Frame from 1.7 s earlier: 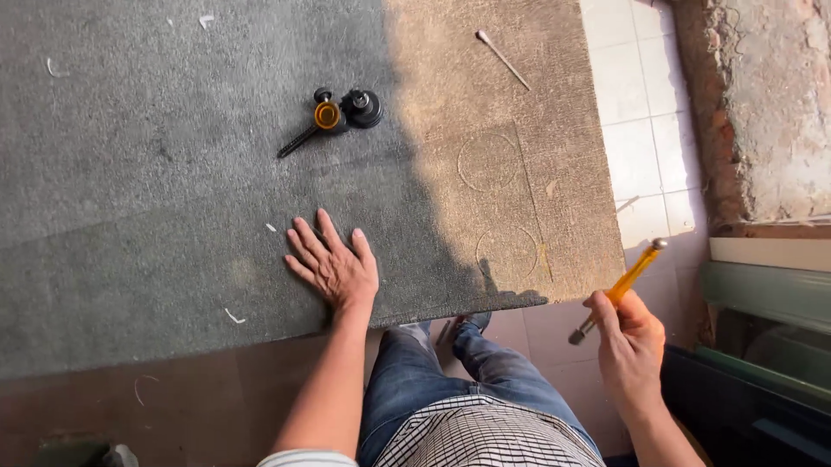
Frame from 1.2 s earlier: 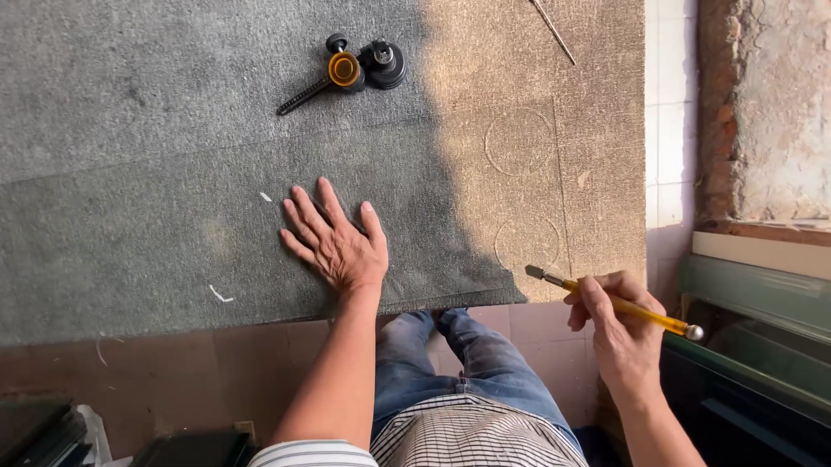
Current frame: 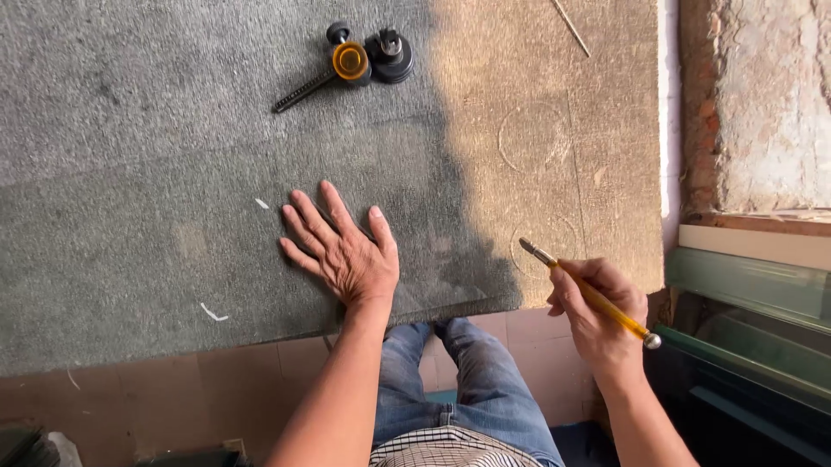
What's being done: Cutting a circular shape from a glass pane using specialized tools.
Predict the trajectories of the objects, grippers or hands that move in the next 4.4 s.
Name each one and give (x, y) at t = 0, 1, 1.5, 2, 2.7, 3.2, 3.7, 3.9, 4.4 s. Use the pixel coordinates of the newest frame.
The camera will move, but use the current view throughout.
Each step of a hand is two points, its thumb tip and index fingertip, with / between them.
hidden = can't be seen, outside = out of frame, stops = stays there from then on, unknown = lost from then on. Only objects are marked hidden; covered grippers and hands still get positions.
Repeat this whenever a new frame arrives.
yellow-handled glass cutter: (591, 294) (545, 115) (546, 117) (545, 123) (548, 159) (561, 211) (552, 261) (550, 287) (578, 359)
right hand: (553, 267)/(555, 263) (513, 102)/(519, 109) (515, 98)/(525, 115) (519, 105)/(526, 114) (522, 143)/(533, 144) (532, 192)/(543, 199) (532, 236)/(542, 249) (530, 255)/(537, 270) (552, 333)/(565, 349)

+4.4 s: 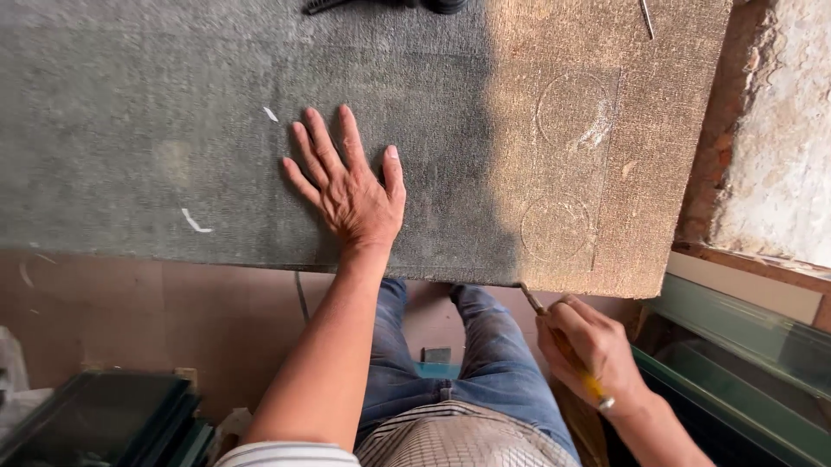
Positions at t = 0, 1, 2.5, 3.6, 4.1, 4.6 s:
yellow-handled glass cutter: (569, 349) (610, 237) (546, 320) (788, 287) (763, 206) (742, 140)
round clear glass disc: (574, 110) (574, 110) (575, 173) (552, 152) (545, 144) (638, 144)
small clear glass piece with scored circle: (556, 230) (556, 230) (558, 282) hidden hidden (604, 253)
long clear glass pane: (260, 153) (260, 153) (295, 209) (460, 223) stops
left hand: (391, 153)/(343, 113) (355, 275)/(349, 278) (442, 284)/(462, 297) (773, 206)/(773, 195) (610, 159)/(614, 136) (590, 303)/(568, 294)
right hand: (547, 318)/(558, 337) (609, 256)/(605, 254) (520, 304)/(521, 333) (734, 269)/(756, 307) outside/(813, 313) (720, 165)/(720, 154)

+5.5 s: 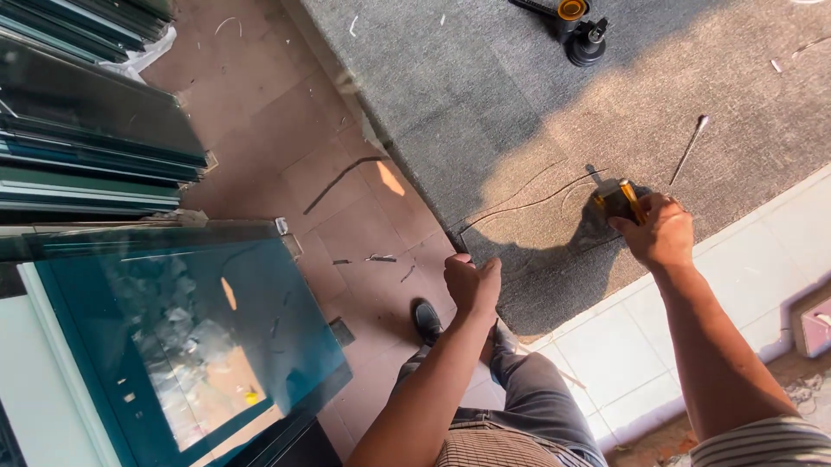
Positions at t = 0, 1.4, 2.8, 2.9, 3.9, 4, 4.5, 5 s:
yellow-handled glass cutter: (634, 205) (572, 310) (550, 282) (548, 284) (572, 305) (559, 308) (610, 322) (713, 361)
round clear glass disc: (592, 208) (563, 237) (558, 237) (559, 238) (542, 260) (542, 259) (496, 271) (570, 214)
small clear glass piece with scored circle: (513, 244) (509, 276) (505, 277) (504, 276) (503, 286) (501, 287) (533, 266) (533, 266)
left hand: (491, 263)/(468, 261) (476, 279)/(475, 286) (477, 281)/(478, 286) (477, 281)/(478, 287) (469, 293)/(471, 299) (466, 299)/(467, 302) (482, 293)/(479, 295) (608, 273)/(601, 262)
right hand: (613, 221)/(638, 210) (537, 298)/(543, 303) (523, 272)/(534, 281) (524, 274)/(534, 283) (572, 286)/(547, 264) (573, 301)/(544, 263) (583, 300)/(565, 310) (694, 341)/(684, 352)

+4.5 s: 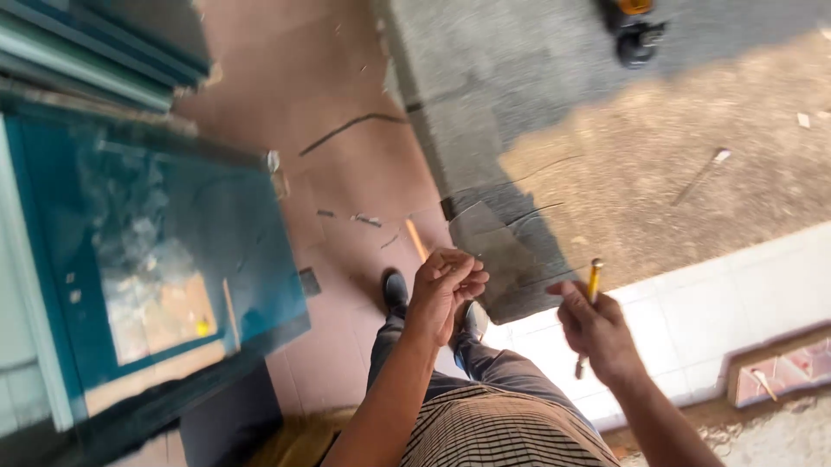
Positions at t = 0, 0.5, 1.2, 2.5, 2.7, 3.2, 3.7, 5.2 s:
yellow-handled glass cutter: (588, 315) (671, 374) (702, 302) (659, 275) (676, 280) (696, 368) (737, 422) (794, 402)
round clear glass disc: (491, 243) (577, 205) (629, 200) (631, 207) (634, 204) (687, 287) (721, 331) (790, 349)
left hand: (471, 261)/(467, 262) (597, 271)/(593, 260) (595, 215)/(581, 223) (625, 174)/(625, 162) (622, 199)/(622, 170) (675, 268)/(667, 261) (703, 311)/(699, 304) (785, 357)/(774, 339)
right hand: (568, 289)/(547, 295) (659, 353)/(646, 360) (675, 290)/(680, 290) (647, 246)/(655, 252) (654, 261)/(662, 259) (704, 380)/(693, 364) (738, 426)/(731, 425) (811, 391)/(774, 375)

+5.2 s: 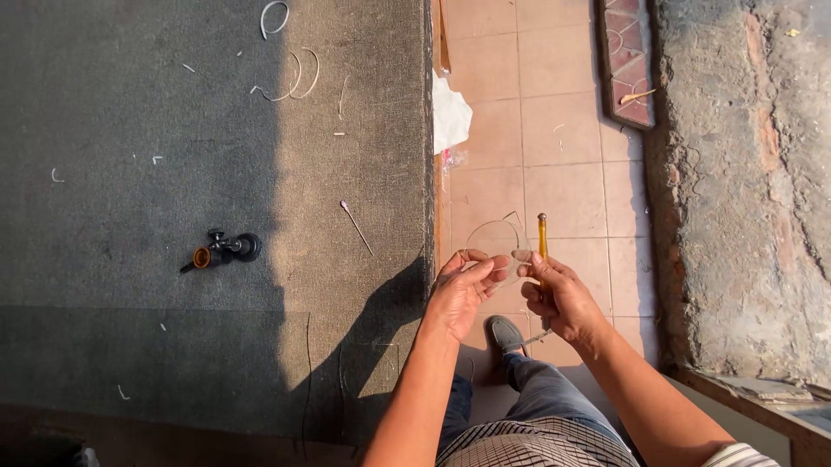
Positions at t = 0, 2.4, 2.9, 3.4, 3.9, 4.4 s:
yellow-handled glass cutter: (544, 259) hidden hidden hidden (447, 153) hidden
round clear glass disc: (495, 249) hidden hidden hidden (438, 191) (355, 168)

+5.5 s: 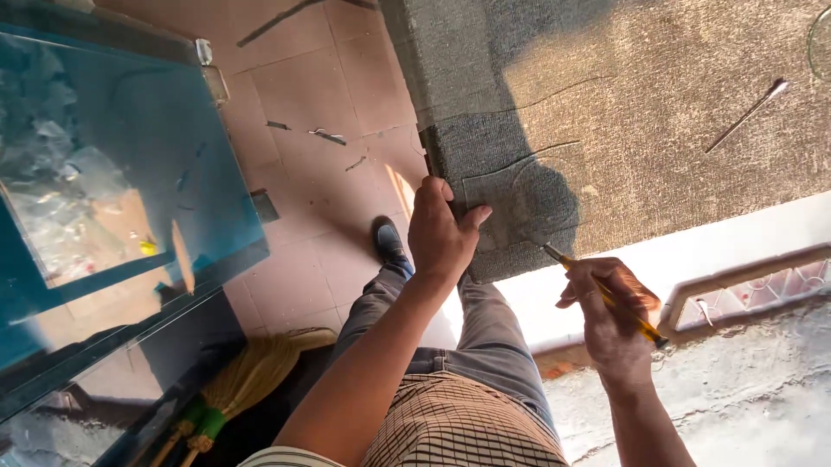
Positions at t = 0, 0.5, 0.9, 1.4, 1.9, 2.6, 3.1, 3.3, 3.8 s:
yellow-handled glass cutter: (605, 293) (583, 294) (574, 285) (602, 314) (666, 339) (637, 334) (554, 302) (545, 298) (570, 362)
small clear glass piece with scored circle: (522, 204) (521, 202) (522, 200) (533, 198) (547, 197) (507, 216) (500, 212) (498, 212) (491, 215)
left hand: (485, 209)/(447, 199) (487, 206)/(447, 196) (487, 205)/(447, 194) (534, 203)/(523, 164) (556, 208)/(540, 168) (483, 247)/(469, 239) (472, 224)/(459, 224) (473, 228)/(460, 228) (482, 233)/(465, 233)
right hand: (578, 267)/(568, 287) (557, 262)/(560, 270) (551, 259)/(556, 272) (573, 295)/(575, 287) (645, 327)/(626, 336) (614, 309)/(615, 304) (535, 270)/(540, 276) (530, 269)/(536, 282) (551, 350)/(553, 333)

